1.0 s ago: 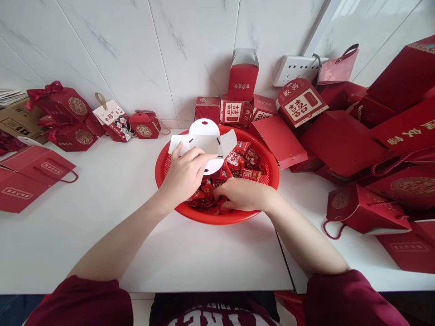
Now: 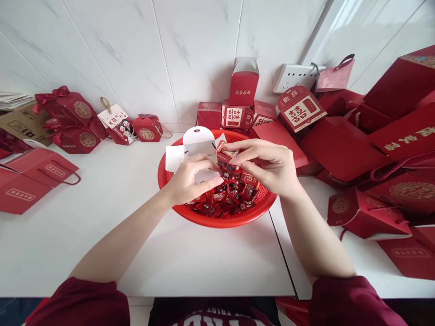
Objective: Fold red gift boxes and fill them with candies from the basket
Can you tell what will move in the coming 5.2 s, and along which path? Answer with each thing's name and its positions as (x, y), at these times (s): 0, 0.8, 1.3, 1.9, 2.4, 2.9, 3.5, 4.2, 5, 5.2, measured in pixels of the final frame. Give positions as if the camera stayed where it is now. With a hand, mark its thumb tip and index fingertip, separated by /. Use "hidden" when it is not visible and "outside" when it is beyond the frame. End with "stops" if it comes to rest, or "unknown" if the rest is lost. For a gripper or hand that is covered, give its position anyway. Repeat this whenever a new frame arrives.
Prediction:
red gift box with white interior: (197, 158) (195, 157) (198, 160) (192, 162) (186, 152) (185, 143) (194, 145) (177, 138) (194, 147) (192, 159)
red and white wrapped candy: (225, 152) (211, 159) (206, 146) hidden hidden hidden hidden hidden hidden hidden
left hand: (223, 179)/(222, 174) (213, 166)/(213, 172) (201, 152)/(203, 161) (212, 179)/(207, 174) (195, 161)/(188, 150) (203, 159)/(203, 157) (201, 160)/(214, 161) (197, 153)/(203, 150) (204, 153)/(209, 159) (226, 184)/(223, 186)
right hand: (240, 162)/(232, 166) (228, 168)/(223, 164) (238, 160)/(235, 154) (249, 152)/(242, 150) (242, 187)/(241, 197) (249, 178)/(231, 175) (238, 190)/(229, 185) (236, 180)/(233, 181) (234, 167)/(237, 171) (230, 168)/(230, 170)

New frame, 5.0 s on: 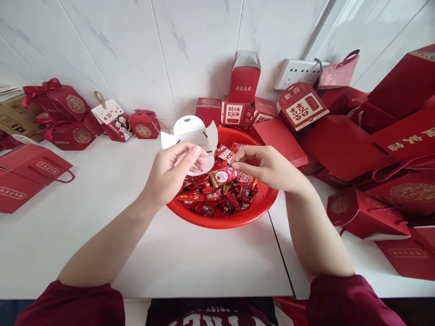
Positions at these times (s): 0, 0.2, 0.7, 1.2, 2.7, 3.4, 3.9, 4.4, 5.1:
red gift box with white interior: (192, 145) (189, 158) (189, 158) (189, 158) (190, 160) (194, 152) (196, 156) (196, 158) (194, 160)
pink and gold wrapped candy: (224, 176) (225, 178) (225, 178) (218, 166) hidden hidden hidden hidden hidden
red candy packet with cartoon print: hidden hidden hidden hidden hidden hidden hidden (242, 159) (245, 150)
left hand: (202, 152)/(208, 158) (225, 184)/(221, 186) (229, 183)/(223, 191) (220, 165)/(214, 168) (200, 171)/(201, 156) (192, 166)/(200, 167) (215, 174)/(204, 171) (203, 168)/(203, 173) (204, 166)/(204, 151)
right hand: (234, 166)/(236, 171) (229, 168)/(230, 170) (222, 165)/(230, 180) (226, 160)/(232, 175) (248, 171)/(247, 179) (249, 187)/(247, 198) (245, 168)/(237, 172) (248, 168)/(242, 171) (245, 152)/(239, 137)

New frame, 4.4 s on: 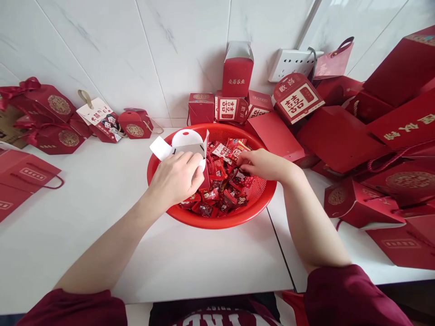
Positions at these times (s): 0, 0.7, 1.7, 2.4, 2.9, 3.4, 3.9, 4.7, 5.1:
red gift box with white interior: (188, 158) (187, 160) (180, 161) (180, 161) (180, 161) (180, 161) (180, 161) (190, 163) (197, 164)
red candy packet with cartoon print: (238, 156) (240, 147) (199, 157) (202, 164) (204, 154) (201, 162) (200, 159) (214, 151) (194, 171)
left hand: (197, 168)/(197, 173) (198, 166)/(197, 150) (201, 166)/(205, 162) (198, 161)/(195, 175) (203, 165)/(198, 161) (197, 172)/(203, 186) (202, 173)/(211, 163) (175, 154)/(172, 137) (179, 161)/(189, 144)
right hand: (244, 165)/(239, 168) (240, 149)/(232, 134) (206, 171)/(214, 165) (207, 171)/(213, 172) (208, 170)/(215, 168) (199, 182)/(212, 170) (208, 172)/(212, 161) (229, 167)/(221, 168) (226, 157)/(212, 140)

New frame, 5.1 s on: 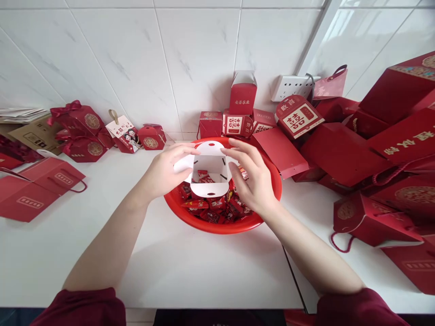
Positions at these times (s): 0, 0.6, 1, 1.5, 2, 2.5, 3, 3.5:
red gift box with white interior: (209, 171) (196, 172) (197, 173) (205, 177) (202, 176) (203, 178) stops
left hand: (193, 168)/(202, 154) (167, 143)/(174, 144) (189, 185)/(196, 164) (201, 174)/(194, 180) (196, 169)/(188, 143) (199, 175)/(198, 174) (208, 185)/(211, 161) (209, 180)/(210, 162)
right hand: (234, 165)/(222, 151) (240, 176)/(227, 162) (228, 187)/(217, 152) (220, 181)/(208, 162) (219, 183)/(205, 176) (220, 183)/(208, 180) (220, 182)/(207, 176) (222, 181)/(207, 181)

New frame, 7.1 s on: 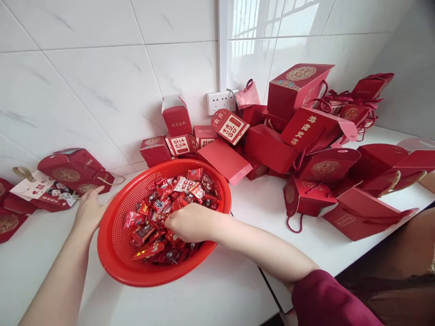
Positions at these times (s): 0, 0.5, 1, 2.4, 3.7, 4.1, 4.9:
red gift box with rounded flaps: hidden hidden hidden (167, 191) (161, 218) (165, 215) (174, 213)
left hand: (119, 194)/(106, 185) (174, 237)/(178, 217) (172, 231)/(174, 215) (168, 204)/(160, 187) (137, 213)/(153, 190) (147, 213)/(155, 184) (163, 223)/(161, 184)
right hand: (178, 228)/(176, 231) (213, 177)/(210, 180) (400, 155)/(378, 142) (193, 199)/(176, 188) (185, 210)/(182, 215) (188, 205)/(180, 193) (177, 204)/(180, 196)

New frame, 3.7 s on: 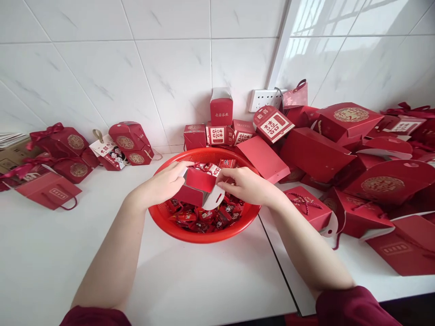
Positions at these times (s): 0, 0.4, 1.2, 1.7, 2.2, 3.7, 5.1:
red gift box with rounded flaps: (200, 187) (201, 186) (208, 187) (215, 182) (212, 166) (198, 160) (215, 182)
left hand: (181, 178)/(194, 163) (187, 181)/(195, 160) (199, 192)/(201, 159) (191, 194)/(214, 190) (192, 182)/(194, 190) (193, 171)/(194, 152) (206, 196)/(216, 170)
right hand: (223, 184)/(219, 188) (223, 182)/(216, 171) (213, 179)/(215, 174) (233, 169)/(238, 182) (239, 167)/(225, 157) (253, 175)/(242, 181) (226, 167)/(218, 167)

